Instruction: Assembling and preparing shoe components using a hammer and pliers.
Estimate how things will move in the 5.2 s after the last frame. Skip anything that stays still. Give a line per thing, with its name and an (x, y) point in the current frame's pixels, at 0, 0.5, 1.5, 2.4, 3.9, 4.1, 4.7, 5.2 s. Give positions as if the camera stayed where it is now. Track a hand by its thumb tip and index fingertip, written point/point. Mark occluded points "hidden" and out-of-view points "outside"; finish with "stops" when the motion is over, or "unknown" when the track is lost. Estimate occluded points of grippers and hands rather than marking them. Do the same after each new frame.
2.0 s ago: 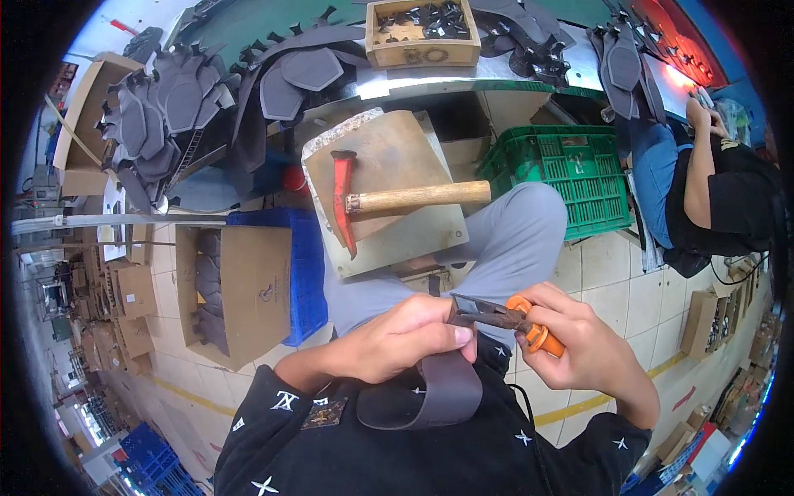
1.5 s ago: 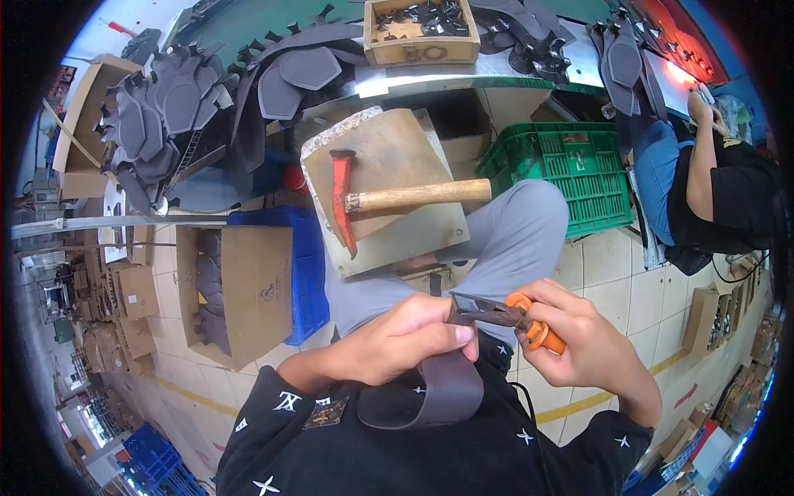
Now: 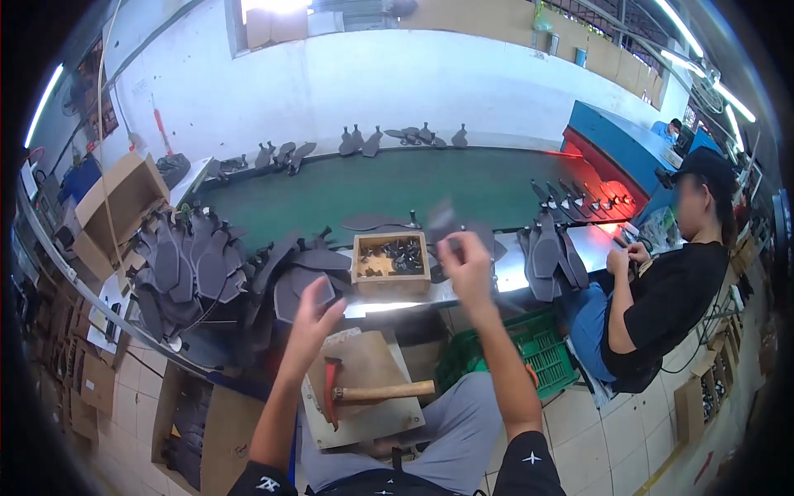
red-headed hammer with wooden handle: (366, 393) (366, 393) (349, 393) (475, 433) (380, 325) (375, 333) (371, 340) (364, 331)
dark gray heeled shoe sole: (275, 263) (251, 247) (260, 268) stops
dark gray heeled shoe sole: (444, 226) (462, 236) (295, 393) (346, 390) (366, 402) (376, 408) (375, 409) (366, 409)
left hand: (335, 301)/(322, 277) (267, 265)/(243, 247) (291, 327)/(266, 285) (362, 250)/(362, 246) (350, 358)/(343, 345) (353, 363)/(345, 353) (353, 364)/(345, 355) (349, 362)/(345, 347)
right hand: (442, 247)/(447, 242) (430, 221)/(433, 220) (351, 369)/(341, 317) (460, 432)/(454, 430) (352, 349)/(353, 342) (352, 355)/(349, 343) (354, 356)/(349, 346) (361, 348)/(362, 336)

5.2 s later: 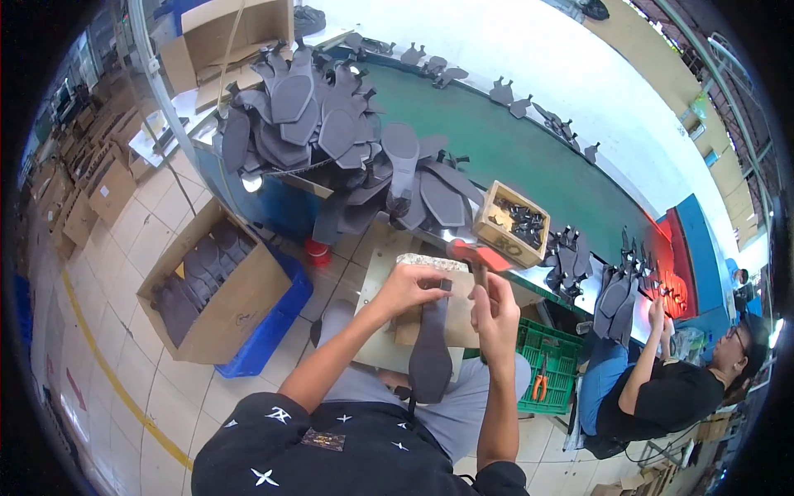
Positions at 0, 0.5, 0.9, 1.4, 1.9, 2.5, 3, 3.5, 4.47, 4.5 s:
red-headed hammer with wooden handle: (480, 275) (485, 310) (520, 321) (479, 305) (465, 333) (465, 333) (465, 333) (465, 333) (507, 357) (513, 363)
dark gray heeled shoe sole: (431, 347) (428, 349) (430, 345) (434, 400) (429, 452) (438, 349) (421, 191) stops
dark gray heeled shoe sole: hidden hidden hidden hidden hidden hidden (582, 252) (621, 233) (443, 316) (437, 317)
small black heel tip: (445, 286) (442, 289) (438, 289) (457, 340) (469, 405) hidden hidden hidden hidden hidden
left hand: (443, 295)/(446, 279) (439, 300)/(443, 279) (436, 308)/(435, 251) (450, 360)/(446, 352) (456, 423)/(443, 427) (465, 325)/(466, 323) (412, 190)/(402, 167) (456, 256)/(458, 225) (432, 287)/(426, 278) (432, 295)/(424, 286)
right hand: (477, 291)/(479, 280) (482, 328)/(490, 309) (503, 334)/(517, 313) (479, 325)/(490, 295) (464, 419)/(460, 393) (567, 338)/(560, 341) (580, 264)/(588, 266) (633, 220)/(626, 224) (490, 372)/(497, 369) (497, 379)/(501, 377)

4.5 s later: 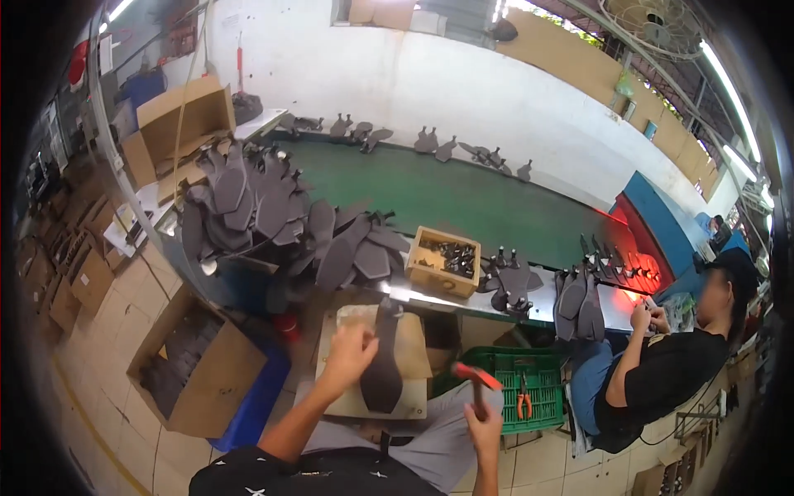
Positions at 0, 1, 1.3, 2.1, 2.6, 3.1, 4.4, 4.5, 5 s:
red-headed hammer with wooden handle: (478, 389) (497, 453) (489, 406) (485, 361) (478, 345) (427, 304) (408, 336) (432, 340) (438, 342)
dark gray heeled shoe sole: (382, 360) (380, 367) (380, 367) (380, 367) (380, 367) (385, 378) stops
small black heel tip: hidden hidden hidden (422, 362) (428, 345) (395, 320) (390, 326) stops
left hand: (375, 342)/(367, 335) (450, 267)/(446, 261) (441, 249)/(434, 248) (413, 369)/(403, 370) (421, 361)/(416, 350) (397, 331)/(394, 317) (390, 343)/(394, 324) (388, 350)/(383, 299) (388, 347)/(390, 305)
right hand: (465, 407)/(471, 405) (466, 457)/(461, 450) (470, 405)/(460, 405) (432, 367)/(432, 354) (438, 350)/(437, 340) (407, 320)/(407, 316) (412, 357)/(417, 331) (427, 364)/(433, 336) (429, 363)/(430, 340)

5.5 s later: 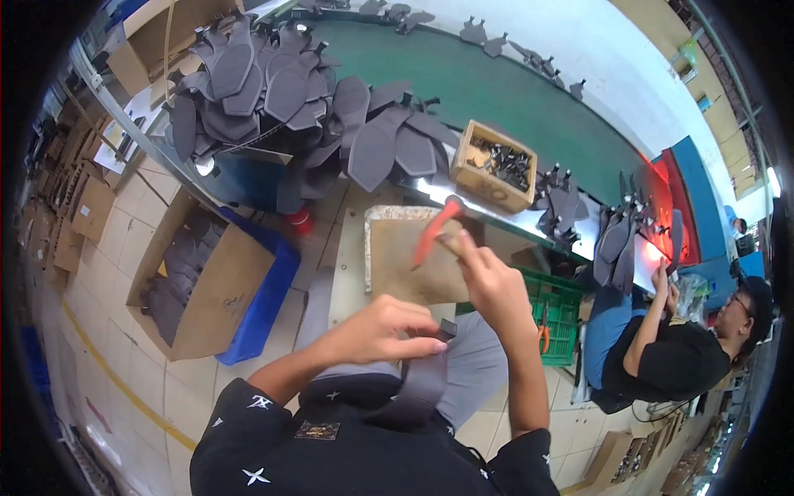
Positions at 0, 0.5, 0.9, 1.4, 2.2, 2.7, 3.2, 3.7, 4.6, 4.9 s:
red-headed hammer with wooden handle: (452, 243) (447, 275) (447, 275) (447, 275) (447, 275) (447, 275) (447, 275) (447, 275) (447, 275) (429, 271)
dark gray heeled shoe sole: (422, 382) (424, 413) (452, 430) (461, 436) (467, 427) (387, 156) (341, 123) (353, 122) stops
dark gray heeled shoe sole: hidden hidden hidden hidden hidden hidden hidden (534, 181) (425, 388) (387, 365)
small black heel tip: (448, 329) (465, 361) (478, 387) (482, 396) (492, 388) hidden hidden hidden hidden hidden
left hand: (438, 349)/(432, 339) (450, 378)/(445, 386) (471, 401)/(468, 417) (473, 409)/(468, 425) (486, 386)/(486, 381) (382, 138)/(376, 107) (331, 116)/(318, 100) (284, 182)/(281, 164) (437, 363)/(435, 284) (398, 300)/(390, 238)
right hand: (469, 269)/(465, 235) (470, 367)/(433, 352) (510, 389)/(460, 387) (517, 394)/(465, 396) (521, 391)/(478, 386) (538, 347)/(526, 340) (576, 239)/(581, 240) (536, 159)/(543, 164) (500, 467)/(529, 456) (450, 301)/(465, 267)

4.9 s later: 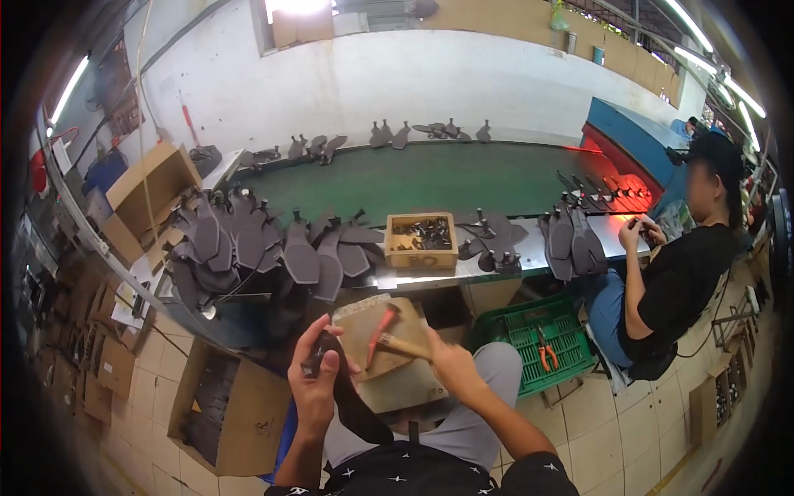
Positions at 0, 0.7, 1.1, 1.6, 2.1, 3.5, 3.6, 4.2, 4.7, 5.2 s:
red-headed hammer with wooden handle: (401, 345) (539, 408) (574, 391) (534, 289) (520, 293) (374, 308) (373, 308) (398, 316) (392, 324) (418, 311)
dark gray heeled shoe sole: (351, 403) (392, 364) (392, 364) (392, 364) (392, 364) (398, 378) (398, 378) (398, 379) (398, 376) (397, 372)
small black heel tip: hidden hidden hidden (460, 310) (429, 327) hidden hidden (385, 315) (382, 305) (380, 296)
left hand: (333, 350)/(324, 317) (409, 229)/(403, 224) (409, 233)/(406, 229) (447, 323)/(452, 317) (419, 338)/(409, 334) (384, 319)/(375, 308) (385, 318)/(377, 308) (386, 326)/(385, 313) (389, 329)/(356, 285) (380, 322)/(381, 305)
right hand: (431, 362)/(428, 330) (510, 418)/(507, 409) (549, 387)/(551, 376) (477, 320)/(471, 303) (453, 333)/(447, 312) (391, 316)/(385, 306) (390, 316)/(385, 306) (413, 343)/(412, 323) (402, 344)/(398, 324) (426, 342)/(422, 320)

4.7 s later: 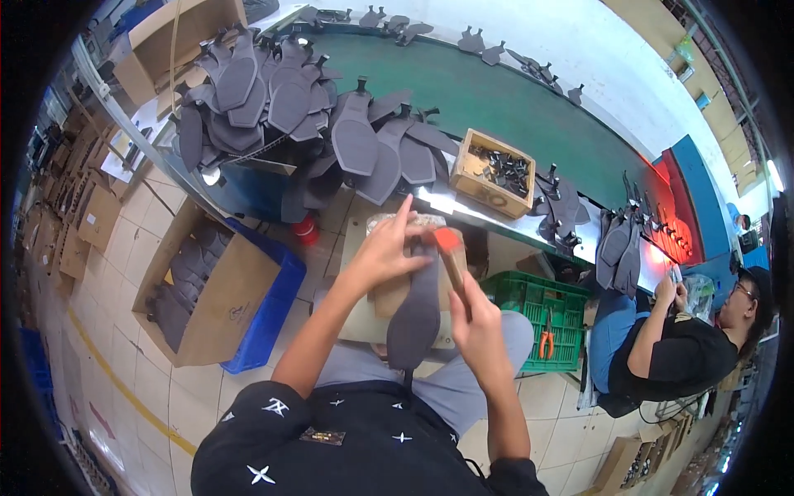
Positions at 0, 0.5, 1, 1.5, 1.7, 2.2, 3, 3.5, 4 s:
orange-handled pliers: (547, 337) (547, 337) (547, 337) (548, 338) (542, 330) (533, 341) (475, 408) (484, 393) (468, 370)
red-headed hammer with wooden handle: (453, 268) (498, 272) (423, 277) (429, 286) stops
dark gray heeled shoe sole: (416, 312) (415, 307) (416, 416) (393, 400) (387, 391) (413, 390) (409, 454) (409, 438) (405, 416)
small black heel tip: (432, 230) (433, 217) (437, 353) (427, 344) (421, 334) (452, 335) (431, 411) (429, 381) (417, 351)
left hand: (427, 259)/(409, 193) (422, 247)/(429, 228) (435, 374)/(435, 377) (432, 364)/(432, 372) (425, 347)/(427, 356) (452, 350)/(454, 355) (437, 436)/(420, 436) (434, 406)/(405, 407) (417, 369)/(400, 369)
right hand: (452, 294)/(456, 268) (488, 308)/(493, 280) (443, 302)/(441, 278) (532, 339)/(545, 341) (537, 337)/(550, 337) (537, 347)/(522, 344) (487, 437)/(482, 426) (491, 423)/(488, 407) (477, 397)/(476, 377)

